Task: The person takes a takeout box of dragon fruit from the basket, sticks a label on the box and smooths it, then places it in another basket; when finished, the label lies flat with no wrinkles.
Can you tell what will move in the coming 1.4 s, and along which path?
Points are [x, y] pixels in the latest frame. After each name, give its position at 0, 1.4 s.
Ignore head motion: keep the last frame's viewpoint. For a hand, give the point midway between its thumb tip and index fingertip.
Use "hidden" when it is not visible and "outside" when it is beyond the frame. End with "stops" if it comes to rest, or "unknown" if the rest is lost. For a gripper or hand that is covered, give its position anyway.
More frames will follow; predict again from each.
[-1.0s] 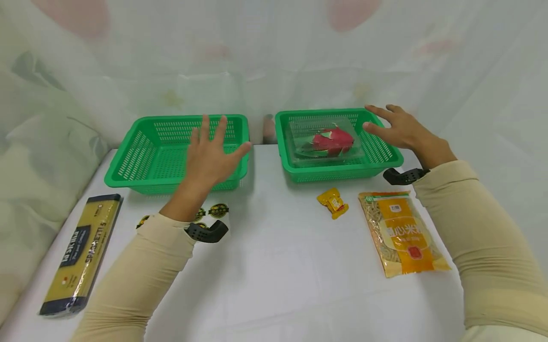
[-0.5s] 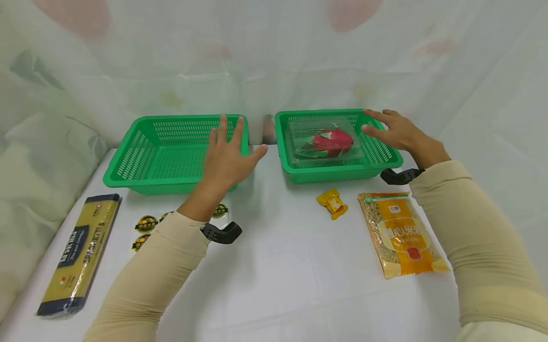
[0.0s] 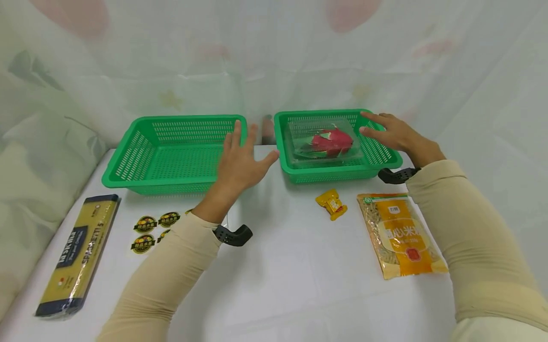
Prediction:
left hand: [259, 136] [283, 150]

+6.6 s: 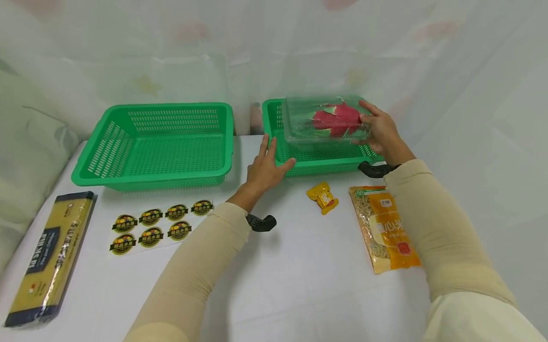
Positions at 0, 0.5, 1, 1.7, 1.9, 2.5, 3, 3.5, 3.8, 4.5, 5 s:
clear plastic box of dragon fruit: [325, 121] [326, 118] [328, 116] [326, 118] [322, 120] [315, 127] [308, 133] [299, 142] [294, 150] [285, 174] [275, 190]
left hand: [278, 147] [278, 147] [277, 136] [275, 112] [277, 116] [270, 125] [262, 133] [252, 146] [247, 155] [239, 181] [230, 196]
right hand: [355, 105] [358, 102] [363, 99] [361, 101] [357, 103] [350, 111] [345, 118] [339, 130] [334, 139] [327, 164] [315, 181]

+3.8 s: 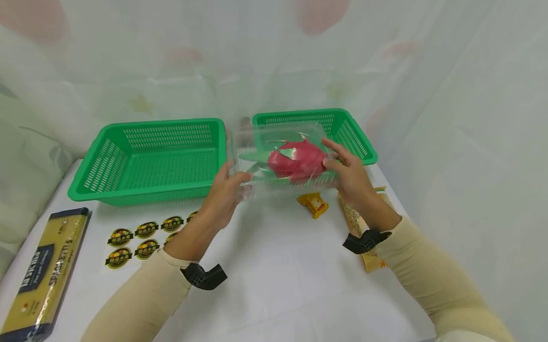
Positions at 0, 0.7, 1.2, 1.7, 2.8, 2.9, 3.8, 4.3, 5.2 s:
clear plastic box of dragon fruit: [281, 160] [274, 183] [265, 198] [260, 209] [258, 220] stops
left hand: [237, 166] [230, 190] [222, 205] [218, 214] [220, 229] [219, 230] [213, 231] [201, 228] [178, 224]
right hand: [318, 148] [312, 172] [302, 188] [297, 200] [293, 216] stops

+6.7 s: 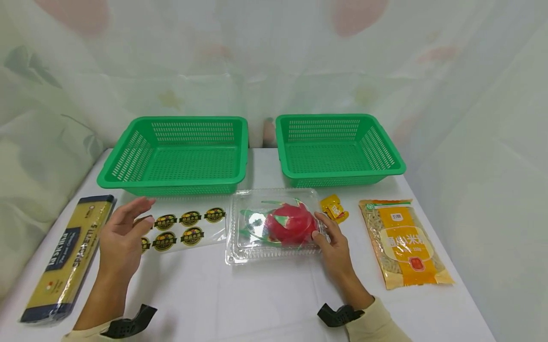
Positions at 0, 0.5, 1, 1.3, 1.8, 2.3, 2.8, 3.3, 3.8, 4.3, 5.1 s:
round black and gold label sticker: [140, 225] [140, 225] [140, 225] [140, 225] [140, 225] [142, 226] [141, 227] [142, 226] [142, 222] [150, 219] [166, 217]
left hand: [141, 209] [123, 208] [120, 211] [120, 215] [121, 217] [122, 219] [123, 221] [122, 221] [123, 219] [132, 213] [146, 210]

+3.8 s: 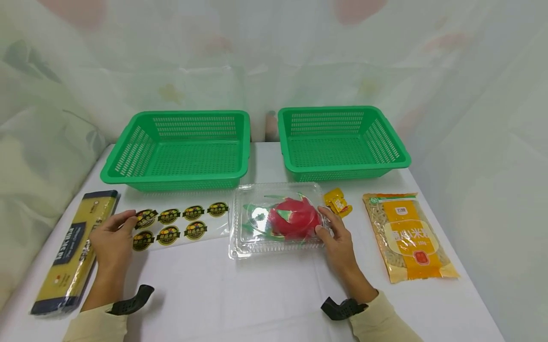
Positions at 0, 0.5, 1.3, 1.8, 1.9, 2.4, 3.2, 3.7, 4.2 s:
round black and gold label sticker: [146, 218] [153, 214] [168, 212] [182, 211] [187, 211] [207, 208] [243, 208] [255, 210] [268, 210]
left hand: [127, 214] [135, 209] [149, 206] [165, 204] [170, 203] [192, 199] [229, 200] [242, 200] [256, 201]

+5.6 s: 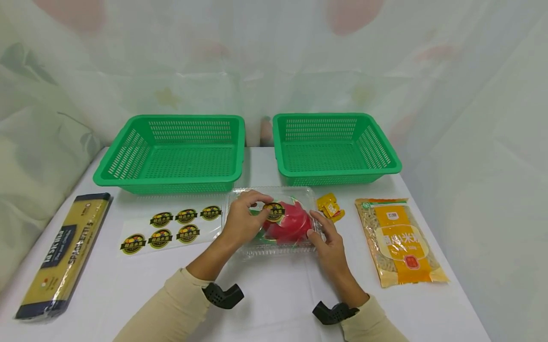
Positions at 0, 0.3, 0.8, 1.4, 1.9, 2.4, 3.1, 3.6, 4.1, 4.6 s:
left hand: [265, 205] [266, 207] [267, 209] [275, 205] [273, 197] [263, 193] [256, 204] [253, 204] [245, 201] [231, 195]

